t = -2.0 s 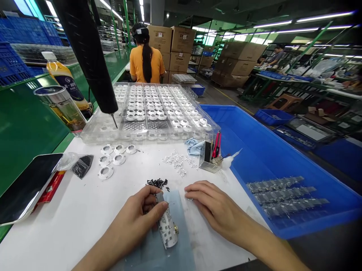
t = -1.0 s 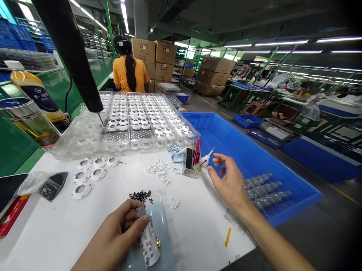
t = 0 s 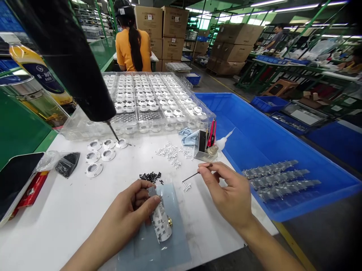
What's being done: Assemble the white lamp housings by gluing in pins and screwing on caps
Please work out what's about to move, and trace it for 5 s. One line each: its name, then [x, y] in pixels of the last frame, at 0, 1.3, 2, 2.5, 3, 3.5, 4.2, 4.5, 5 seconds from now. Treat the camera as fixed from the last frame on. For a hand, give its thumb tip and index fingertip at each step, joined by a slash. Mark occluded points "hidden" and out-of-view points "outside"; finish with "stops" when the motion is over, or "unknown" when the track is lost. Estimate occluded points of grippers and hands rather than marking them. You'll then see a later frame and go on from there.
thin metal pick tool: [197, 174] [217, 145] [203, 181] [201, 181] [245, 137] [215, 148] stops
small bunch of white pins: [187, 186] [187, 186] [187, 186] [187, 186] [187, 186] [187, 186] [174, 200] [164, 239] [161, 234]
right hand: [203, 170]/[201, 173] [220, 141]/[220, 145] [211, 178]/[208, 178] [207, 178]/[204, 178] [244, 137]/[241, 135] [186, 185]/[191, 180] [181, 195]/[174, 191] [181, 230]/[171, 231] [175, 229]/[162, 230]

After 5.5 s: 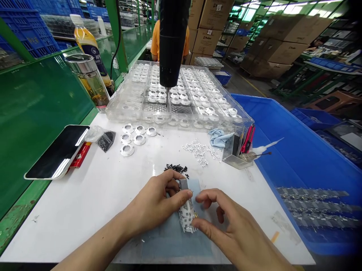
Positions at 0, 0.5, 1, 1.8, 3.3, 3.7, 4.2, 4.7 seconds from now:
white lamp housing: [187, 210] [194, 196] [187, 209] [182, 193] [186, 200] [188, 205] stops
white round cap: [127, 151] [127, 151] [127, 150] [223, 191] [217, 200] [206, 206] stops
left hand: [193, 190]/[187, 184] [204, 229]/[200, 190] outside/[202, 215] [188, 186]/[187, 199] [206, 210]/[202, 194] [208, 221]/[206, 197] [206, 223]/[205, 200] [207, 219]/[206, 200]
right hand: [198, 218]/[199, 200] [203, 193]/[205, 173] [134, 155]/[129, 151] [226, 196]/[218, 181] [226, 211]/[215, 183] [217, 216]/[208, 189] [213, 222]/[203, 193] [212, 225]/[206, 187]

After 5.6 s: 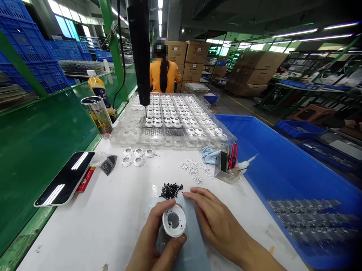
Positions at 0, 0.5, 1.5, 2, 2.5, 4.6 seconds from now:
white lamp housing: [172, 228] [175, 229] [174, 236] [175, 235] [174, 234] [175, 229]
white round cap: [174, 221] [178, 221] [177, 228] [178, 228] [177, 228] [178, 222]
black electric screwdriver: [140, 47] [140, 47] [248, 166] [244, 168] [240, 170] hidden
left hand: [180, 229]/[172, 205] [185, 227]/[180, 209] [190, 242]/[184, 211] [190, 239]/[185, 213] [191, 240]/[185, 214] [187, 233]/[176, 200]
right hand: [199, 206]/[186, 195] [177, 131]/[179, 112] [270, 164]/[199, 138] unknown

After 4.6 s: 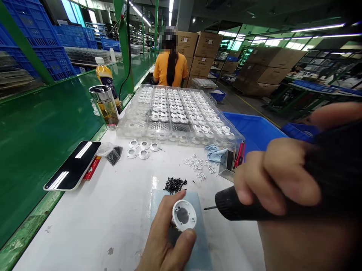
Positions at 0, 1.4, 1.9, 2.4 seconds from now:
white lamp housing: [181, 222] [182, 230] [183, 229] [165, 211]
white round cap: [184, 215] [185, 226] [185, 226] [167, 203]
left hand: [193, 226]/[183, 194] [201, 236]/[192, 213] [200, 236]/[192, 213] [171, 215]/[163, 188]

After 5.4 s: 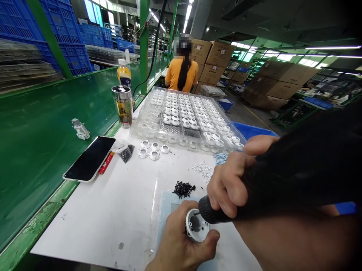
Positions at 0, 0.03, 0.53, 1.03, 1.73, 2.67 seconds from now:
white lamp housing: [196, 228] [196, 228] [196, 228] [191, 224] [184, 219] [186, 228]
white round cap: [197, 224] [197, 225] [198, 225] [195, 220] [185, 214] [192, 229]
black electric screwdriver: [291, 172] [290, 171] [291, 175] [310, 169] [336, 159] [284, 176]
left hand: [216, 233]/[205, 221] [216, 233]/[205, 221] [215, 231]/[204, 221] [215, 236]/[201, 209] [203, 215]/[200, 210] [191, 222]/[195, 222]

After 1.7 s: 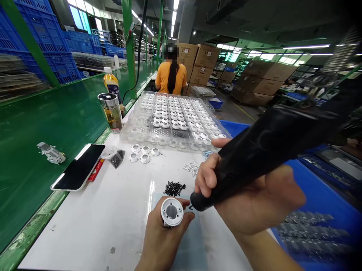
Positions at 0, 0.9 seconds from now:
white lamp housing: [171, 216] [173, 224]
white round cap: [172, 212] [179, 224]
black electric screwdriver: [263, 151] [235, 167]
left hand: [189, 210]/[186, 205] [177, 218]/[181, 218]
right hand: [295, 156]/[215, 141] [265, 169]/[202, 153]

